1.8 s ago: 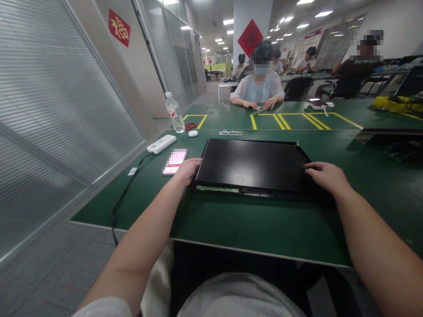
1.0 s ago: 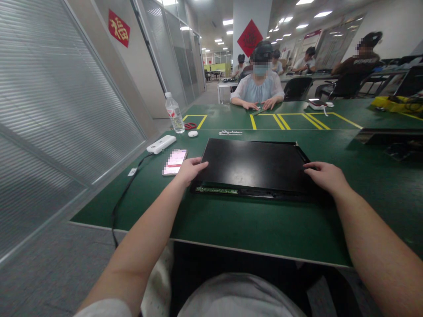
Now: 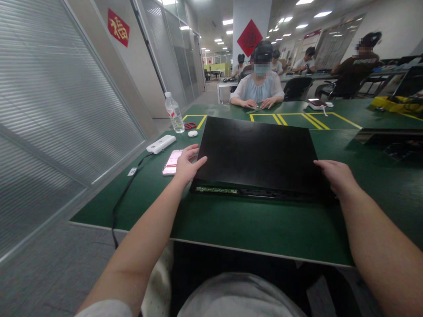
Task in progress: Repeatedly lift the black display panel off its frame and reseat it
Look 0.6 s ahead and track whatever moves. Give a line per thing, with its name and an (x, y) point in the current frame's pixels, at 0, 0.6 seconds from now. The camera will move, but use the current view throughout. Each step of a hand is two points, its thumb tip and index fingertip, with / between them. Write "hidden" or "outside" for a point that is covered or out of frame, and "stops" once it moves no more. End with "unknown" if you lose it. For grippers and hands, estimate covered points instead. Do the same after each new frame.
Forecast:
black display panel: (258, 153) (269, 153)
right hand: (312, 162)/(312, 162) (336, 153)/(320, 149)

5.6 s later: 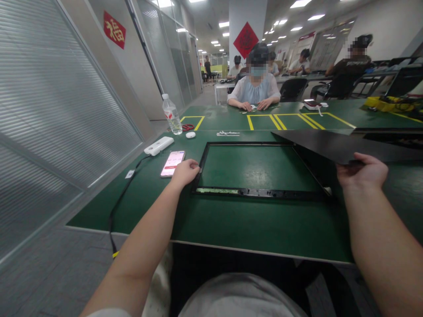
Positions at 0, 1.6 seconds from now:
black display panel: (354, 146) (252, 158)
left hand: (198, 171)/(199, 167) (192, 156)/(195, 149)

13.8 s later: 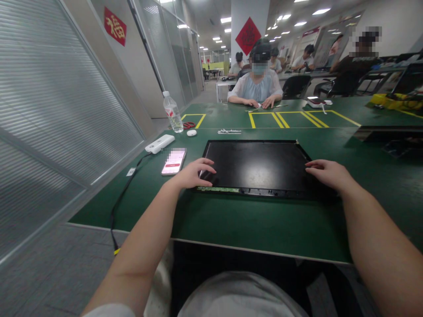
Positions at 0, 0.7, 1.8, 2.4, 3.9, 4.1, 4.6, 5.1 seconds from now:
left hand: (211, 185)/(215, 174) (213, 175)/(214, 167) (201, 161)/(204, 157) (200, 159)/(200, 153) (208, 161)/(201, 153) (209, 160)/(205, 154) (208, 164)/(208, 152) (212, 162)/(207, 159)

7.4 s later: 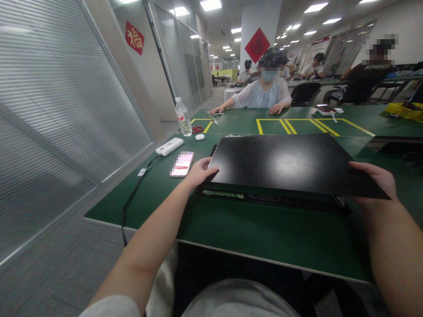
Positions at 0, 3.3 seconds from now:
left hand: (220, 169)/(218, 159) (215, 175)/(215, 168)

